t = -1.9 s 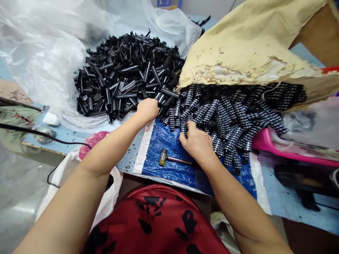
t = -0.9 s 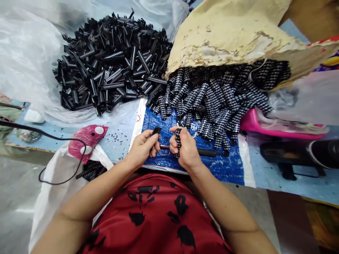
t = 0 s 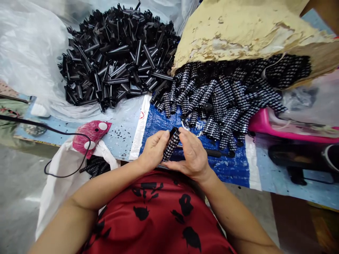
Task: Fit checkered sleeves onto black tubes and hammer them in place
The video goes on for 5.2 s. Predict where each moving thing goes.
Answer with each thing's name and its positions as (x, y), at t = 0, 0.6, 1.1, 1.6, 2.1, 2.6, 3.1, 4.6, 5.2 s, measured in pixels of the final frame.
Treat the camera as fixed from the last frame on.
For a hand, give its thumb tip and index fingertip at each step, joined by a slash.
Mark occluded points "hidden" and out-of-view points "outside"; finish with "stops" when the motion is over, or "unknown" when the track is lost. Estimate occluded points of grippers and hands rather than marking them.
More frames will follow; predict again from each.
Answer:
small yellow-faced hammer: (208, 152) (208, 152) (184, 141) (164, 156) (179, 146) (202, 151) stops
black plastic tube: (171, 136) (163, 143) (150, 136) (151, 135) hidden hidden hidden hidden hidden
checkered sleeve: (171, 146) (167, 144) (151, 138) (152, 136) hidden hidden hidden hidden hidden
black plastic tube: (162, 76) (162, 76) (162, 76) (162, 76) (162, 76) (163, 78) (149, 79) (170, 139) (164, 145)
checkered sleeve: hidden hidden hidden hidden hidden (174, 109) (192, 131) (170, 148) (165, 151)
left hand: (172, 133)/(171, 142) (169, 135)/(168, 139) (154, 140)/(148, 138) (155, 140)/(148, 136) (125, 160)/(128, 154) (157, 84)/(157, 85) (148, 88)/(149, 89) (172, 135)/(174, 142) (169, 138)/(168, 146)
right hand: (163, 161)/(182, 136) (163, 164)/(178, 131) (183, 144)/(179, 140) (163, 156)/(162, 151) (172, 129)/(177, 121) (174, 114)/(175, 109) (207, 114)/(191, 120) (162, 165)/(183, 138) (159, 167)/(174, 136)

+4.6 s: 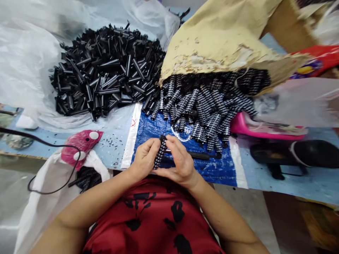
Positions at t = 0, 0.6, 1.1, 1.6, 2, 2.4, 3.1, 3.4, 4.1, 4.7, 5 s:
small yellow-faced hammer: (193, 155) (193, 155) (193, 155) (193, 155) (174, 148) (163, 148) (176, 152) stops
black plastic tube: (159, 145) (155, 150) (155, 152) (153, 155) (140, 141) (140, 140) hidden hidden hidden hidden hidden
checkered sleeve: (160, 153) (156, 156) (157, 156) (156, 157) (142, 143) (142, 143) hidden hidden hidden hidden hidden
black plastic tube: hidden hidden hidden hidden hidden hidden hidden hidden (136, 114) (160, 143) (156, 143)
checkered sleeve: hidden hidden hidden hidden hidden hidden hidden (155, 115) (169, 141) (170, 147) (163, 148)
left hand: (161, 141)/(164, 147) (159, 144)/(159, 151) (158, 147)/(161, 151) (157, 152)/(161, 153) (143, 146)/(141, 143) (145, 148)/(139, 145) (100, 186)/(110, 174) (141, 106)/(141, 110) (136, 121)/(135, 112) (172, 149)/(165, 146) (168, 149)/(162, 149)
right hand: (154, 170)/(169, 143) (151, 172)/(162, 141) (152, 175)/(163, 144) (151, 175)/(163, 144) (176, 151)/(175, 149) (164, 151)/(162, 147) (171, 152)/(174, 145) (154, 120)/(153, 118) (174, 126)/(163, 132) (178, 134)/(165, 136) (158, 170)/(175, 130)

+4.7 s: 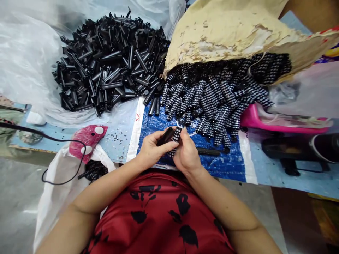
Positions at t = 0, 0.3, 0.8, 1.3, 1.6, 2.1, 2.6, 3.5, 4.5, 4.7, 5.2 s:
small yellow-faced hammer: (200, 151) (200, 151) (200, 151) (200, 151) (179, 141) (156, 153) (181, 147) stops
black plastic tube: (165, 137) (160, 137) (164, 140) (153, 131) (146, 136) (146, 135) hidden hidden hidden hidden hidden
checkered sleeve: (175, 141) (167, 142) (166, 145) (155, 132) (147, 137) (148, 137) hidden hidden hidden hidden hidden
black plastic tube: (158, 107) (158, 107) (158, 107) (158, 107) (158, 107) (158, 107) (158, 107) (144, 126) (160, 135) (165, 137) (161, 143)
checkered sleeve: hidden hidden hidden hidden hidden hidden hidden (182, 135) (169, 143) (167, 144) (163, 145)
left hand: (177, 143)/(170, 141) (173, 143)/(167, 144) (168, 137)/(168, 138) (156, 135)/(152, 134) (149, 140)/(144, 139) (152, 141)/(143, 137) (112, 162)/(116, 155) (149, 122)/(147, 123) (162, 129)/(167, 140) (168, 133)/(170, 139) (163, 132)/(167, 144)
right hand: (183, 127)/(169, 130) (163, 164)/(181, 123) (160, 158)/(176, 134) (166, 155)/(174, 134) (180, 145)/(178, 141) (155, 155)/(153, 151) (174, 144)/(177, 138) (192, 119)/(178, 127) (161, 160)/(179, 129) (160, 159)/(177, 134) (157, 160)/(171, 134)

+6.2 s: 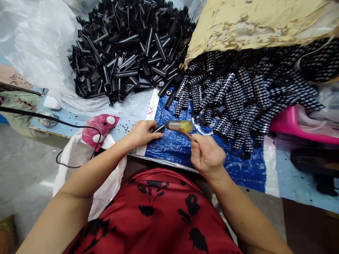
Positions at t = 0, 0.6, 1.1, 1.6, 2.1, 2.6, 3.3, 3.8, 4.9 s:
small yellow-faced hammer: (194, 140) (174, 148) (203, 141) (231, 151) (231, 151) (231, 151) (231, 151) (231, 151) (176, 154)
black plastic tube: (158, 130) (159, 128) (120, 148) hidden hidden hidden hidden hidden hidden
checkered sleeve: (159, 132) (161, 130) (121, 151) hidden hidden hidden hidden hidden hidden
black plastic tube: (171, 99) (171, 99) (171, 99) (170, 94) (164, 121) (183, 133) (180, 134) (176, 138) (159, 127)
checkered sleeve: hidden hidden hidden (180, 92) (196, 137) (191, 135) (183, 143) (178, 142) (162, 128)
left hand: (164, 136)/(155, 134) (162, 135)/(155, 131) (121, 159)/(114, 154) (171, 97)/(167, 97) (169, 117)/(167, 119) (195, 138)/(190, 137) (190, 134)/(187, 136) (182, 132)/(178, 136) (162, 133)/(156, 130)
right hand: (190, 142)/(187, 137) (175, 149)/(172, 144) (194, 141)/(197, 139) (178, 112)/(172, 108) (206, 118)/(188, 125) (207, 135)/(194, 115) (175, 156)/(197, 131) (172, 161)/(191, 128) (177, 155)/(174, 150)

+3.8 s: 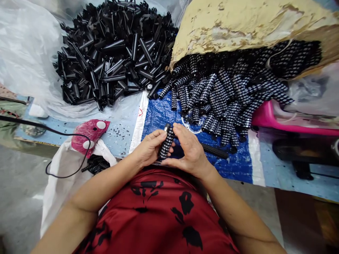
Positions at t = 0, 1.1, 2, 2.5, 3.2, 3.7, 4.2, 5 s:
small yellow-faced hammer: (206, 148) (164, 155) (176, 145) (176, 145) (176, 145) (176, 145) (176, 145) (185, 140)
black plastic tube: (164, 140) (150, 130) hidden hidden hidden hidden hidden hidden
checkered sleeve: (167, 143) (152, 131) hidden hidden hidden hidden hidden hidden
black plastic tube: hidden hidden (154, 84) (141, 110) (148, 123) (162, 134) (168, 136) (146, 132)
checkered sleeve: hidden hidden hidden (151, 98) (179, 134) (170, 135) (168, 142) (148, 134)
left hand: (169, 134)/(167, 137) (153, 136)/(147, 133) (155, 88)/(150, 89) (135, 117)/(134, 121) (150, 115)/(152, 119) (175, 139)/(169, 139) (172, 133)/(171, 135) (149, 137)/(143, 135)
right hand: (163, 162)/(176, 129) (167, 156)/(165, 151) (174, 110)/(176, 110) (155, 98)/(153, 99) (186, 119)/(170, 122) (163, 159)/(185, 119) (163, 157)/(181, 131) (185, 146)/(182, 139)

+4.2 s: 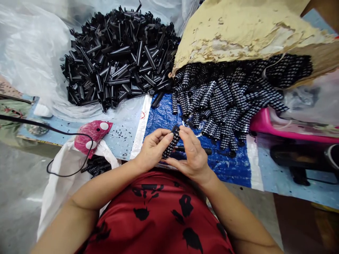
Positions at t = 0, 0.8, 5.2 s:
small yellow-faced hammer: (181, 150) (186, 143) (148, 180)
white woven sack: (71, 178) (71, 178) (33, 226)
black plastic tube: (171, 138) (149, 134) hidden
checkered sleeve: (171, 144) (150, 136) hidden
left hand: (175, 135)/(173, 137) (151, 139)/(146, 137) unknown
right hand: (165, 158)/(184, 133) (187, 148)/(184, 142) (98, 198)/(101, 178)

